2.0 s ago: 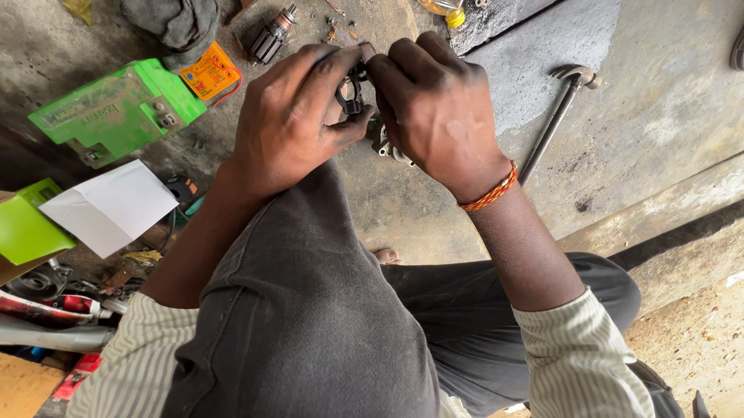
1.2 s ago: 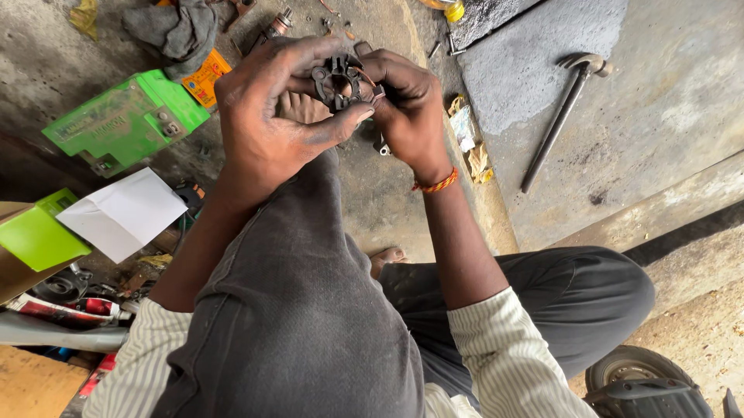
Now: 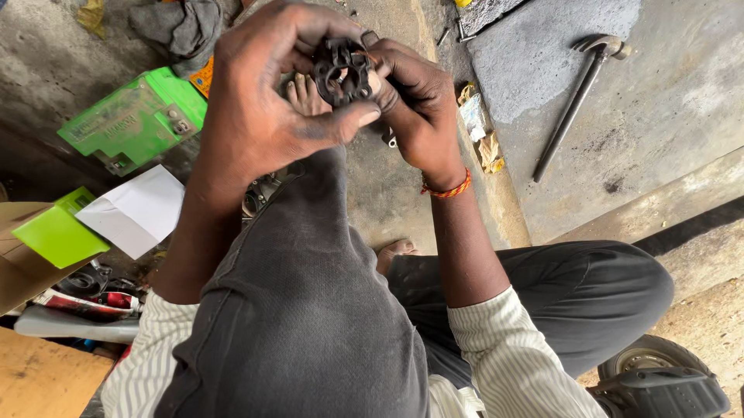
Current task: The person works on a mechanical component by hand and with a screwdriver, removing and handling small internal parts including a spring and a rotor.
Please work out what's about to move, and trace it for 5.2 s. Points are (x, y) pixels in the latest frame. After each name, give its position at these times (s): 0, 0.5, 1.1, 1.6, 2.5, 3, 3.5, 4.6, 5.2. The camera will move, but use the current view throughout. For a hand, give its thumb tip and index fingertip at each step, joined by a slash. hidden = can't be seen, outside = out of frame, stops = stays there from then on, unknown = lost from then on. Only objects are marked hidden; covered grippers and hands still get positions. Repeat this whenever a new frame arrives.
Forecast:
black plastic brush holder with copper lead: (344, 73) (360, 69) (355, 57) (339, 54) (424, 97) (455, 83) (459, 90) (463, 107) (455, 105)
grey metal starter motor housing: (393, 137) (393, 137) (393, 137) (393, 137) (445, 107) (470, 105) (486, 116) (514, 133) (534, 139)
left hand: (378, 109)/(347, 35) (387, 118)/(358, 28) (362, 107)/(349, 5) (359, 91)/(336, 14) (425, 140)/(430, 56) (446, 125)/(462, 42) (444, 132)/(474, 54) (446, 144)/(482, 73) (440, 141)/(474, 78)
right hand: (365, 85)/(356, 74) (381, 66)/(378, 49) (380, 68)/(368, 51) (439, 42)/(432, 22) (490, 87)/(423, 83) (510, 82)/(422, 85) (503, 89)/(424, 87) (507, 90)/(438, 93) (502, 88)/(429, 90)

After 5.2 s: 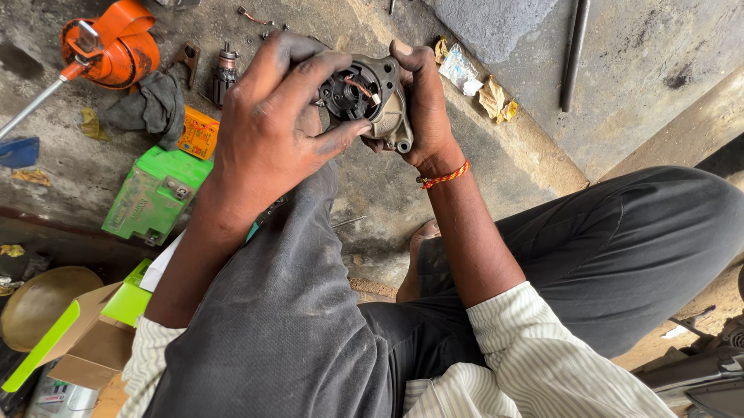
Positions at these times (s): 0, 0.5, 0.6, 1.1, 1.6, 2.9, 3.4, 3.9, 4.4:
black plastic brush holder with copper lead: (349, 94) (306, 100) (296, 95) (308, 113) (313, 107) (314, 112) (290, 101) (284, 110) (304, 113)
grey metal starter motor housing: (377, 100) (386, 95) (382, 104) (354, 145) (354, 145) (354, 145) (354, 145) (340, 137) (358, 99)
left hand: (363, 130)/(341, 64) (337, 131)/(294, 67) (320, 123)/(280, 68) (331, 139)/(305, 78) (346, 130)/(306, 79) (333, 134)/(310, 92) (281, 98)/(285, 76) (267, 114)/(273, 88) (292, 112)/(294, 83)
right hand: (409, 45)/(354, 84) (421, 47)/(386, 73) (407, 60)/(386, 82) (343, 104)/(347, 80) (328, 99)/(325, 93) (326, 103)/(325, 90) (376, 161)/(377, 84) (373, 123)/(379, 91) (388, 54)/(349, 48)

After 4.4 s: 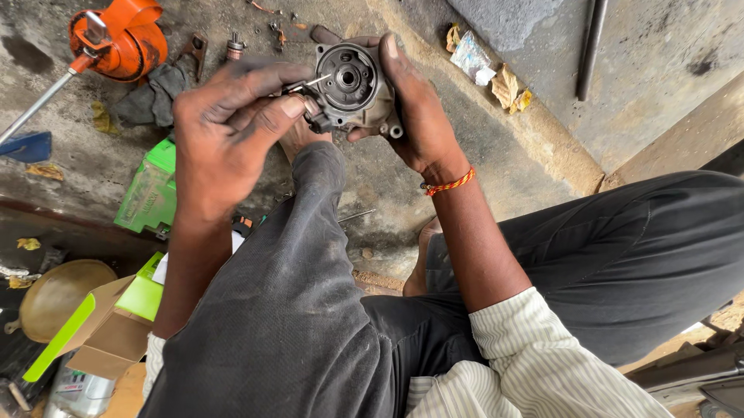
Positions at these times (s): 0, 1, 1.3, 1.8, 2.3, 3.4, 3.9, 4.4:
black plastic brush holder with copper lead: (308, 107) (357, 93) (360, 91) (362, 94) (340, 94) (344, 104) (334, 90) (333, 89)
grey metal starter motor housing: (355, 87) (439, 59) (427, 68) (429, 70) (314, 83) (320, 102) (309, 83) (316, 84)
left hand: (296, 106)/(298, 75) (341, 91)/(343, 58) (341, 92)/(336, 72) (351, 90)/(340, 76) (322, 95)/(320, 55) (328, 104)/(356, 74) (304, 88)/(295, 42) (318, 86)/(318, 58)
right hand: (397, 47)/(357, 40) (394, 49)/(345, 44) (390, 50)/(351, 57) (388, 58)/(353, 52) (347, 106)/(354, 58) (350, 106)/(342, 72) (352, 99)/(346, 65) (346, 98)/(348, 57)

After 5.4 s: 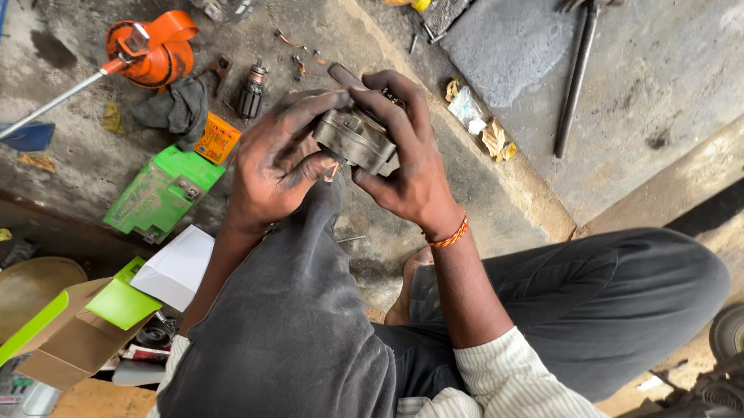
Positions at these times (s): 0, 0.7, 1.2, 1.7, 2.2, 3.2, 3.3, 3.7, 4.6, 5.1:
black plastic brush holder with copper lead: hidden (353, 128) (358, 124) (361, 125) (368, 128) (419, 106) (414, 105) (403, 101) (402, 97) (404, 92)
grey metal starter motor housing: (357, 137) (358, 128) (364, 127) (368, 131) (374, 134) (422, 117) (418, 115) (405, 112) (414, 99) (411, 100)
left hand: (336, 162)/(325, 100) (340, 128)/(335, 81) (333, 120)/(342, 89) (341, 125)/(342, 96) (350, 128)/(347, 98) unknown
right hand: (340, 174)/(363, 98) (364, 151)/(369, 95) (376, 140)/(365, 96) (391, 130)/(367, 100) (413, 100)/(368, 105) (450, 88)/(421, 93) (449, 87)/(419, 92) (441, 90)/(414, 89) (432, 90)/(417, 77) (440, 92)/(419, 78)

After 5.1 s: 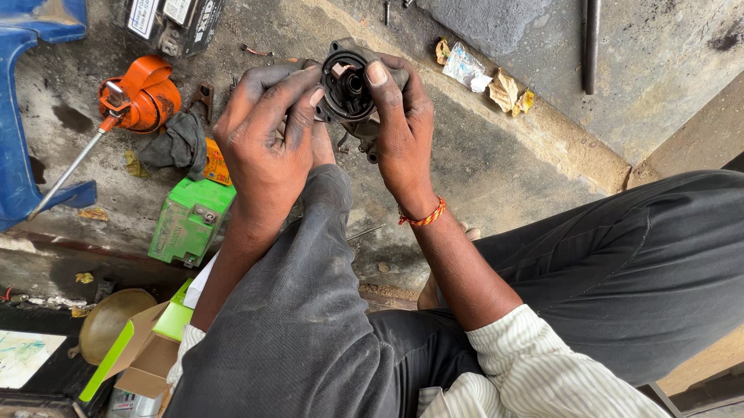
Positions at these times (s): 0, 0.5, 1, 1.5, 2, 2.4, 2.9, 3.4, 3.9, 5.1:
black plastic brush holder with copper lead: (349, 85) (351, 82) (351, 83) (356, 101) (354, 95) (349, 94) (345, 97) (341, 95) (309, 82) (331, 86)
grey metal starter motor housing: (359, 89) (359, 86) (359, 87) (362, 102) (360, 99) (356, 97) (353, 96) (355, 88) (331, 87) (346, 91)
small screw: (322, 88) (316, 87) hidden hidden hidden (312, 115) hidden hidden hidden hidden
left hand: (318, 87)/(310, 67) (319, 95)/(307, 76) (321, 95)/(309, 80) (320, 108)/(315, 75) (314, 109)/(308, 80) (305, 121)/(294, 109) (318, 116)/(309, 104) (324, 103)/(313, 87) (298, 85)/(295, 70) (321, 86)/(306, 80)
right hand: (379, 74)/(367, 62) (382, 72)/(373, 60) (383, 74)/(370, 63) (356, 108)/(366, 68) (362, 106)/(368, 63) (352, 108)/(370, 58) (345, 112)/(370, 64) (342, 106)/(386, 70) (331, 123)/(361, 72) (362, 121)/(371, 73)

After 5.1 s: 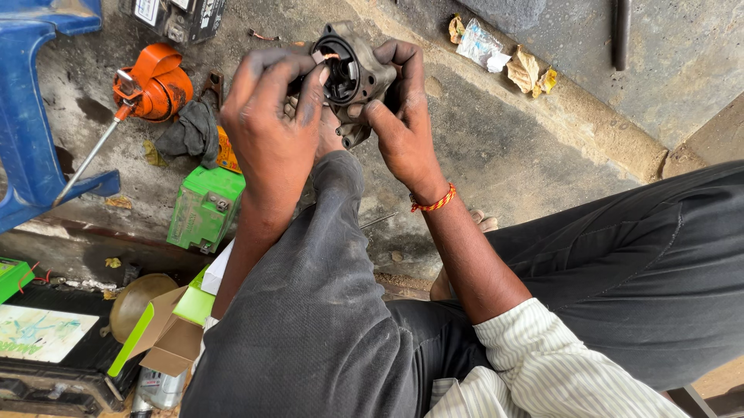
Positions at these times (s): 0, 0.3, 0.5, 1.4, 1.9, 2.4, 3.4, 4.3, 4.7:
black plastic brush holder with copper lead: (337, 71) (337, 69) (337, 71) (333, 136) (329, 72) (341, 42) (349, 128) (351, 140) hidden
grey metal starter motor housing: (352, 75) (352, 74) (353, 75) (347, 146) (342, 86) (355, 52) (362, 130) (364, 140) (369, 139)
left hand: (325, 72)/(308, 66) (314, 66)/(308, 58) (323, 62)/(311, 52) (317, 147)/(309, 134) (313, 87)/(301, 72) (303, 87)/(304, 54) (324, 165)/(330, 148) (332, 177)/(342, 162) (233, 160)/(224, 157)
right hand: (371, 106)/(378, 54) (370, 106)/(380, 56) (371, 107)/(380, 56) (362, 159)/(367, 125) (363, 101)/(370, 61) (386, 68)/(384, 14) (391, 117)/(368, 95) (378, 125)/(382, 129) (388, 153)/(388, 160)

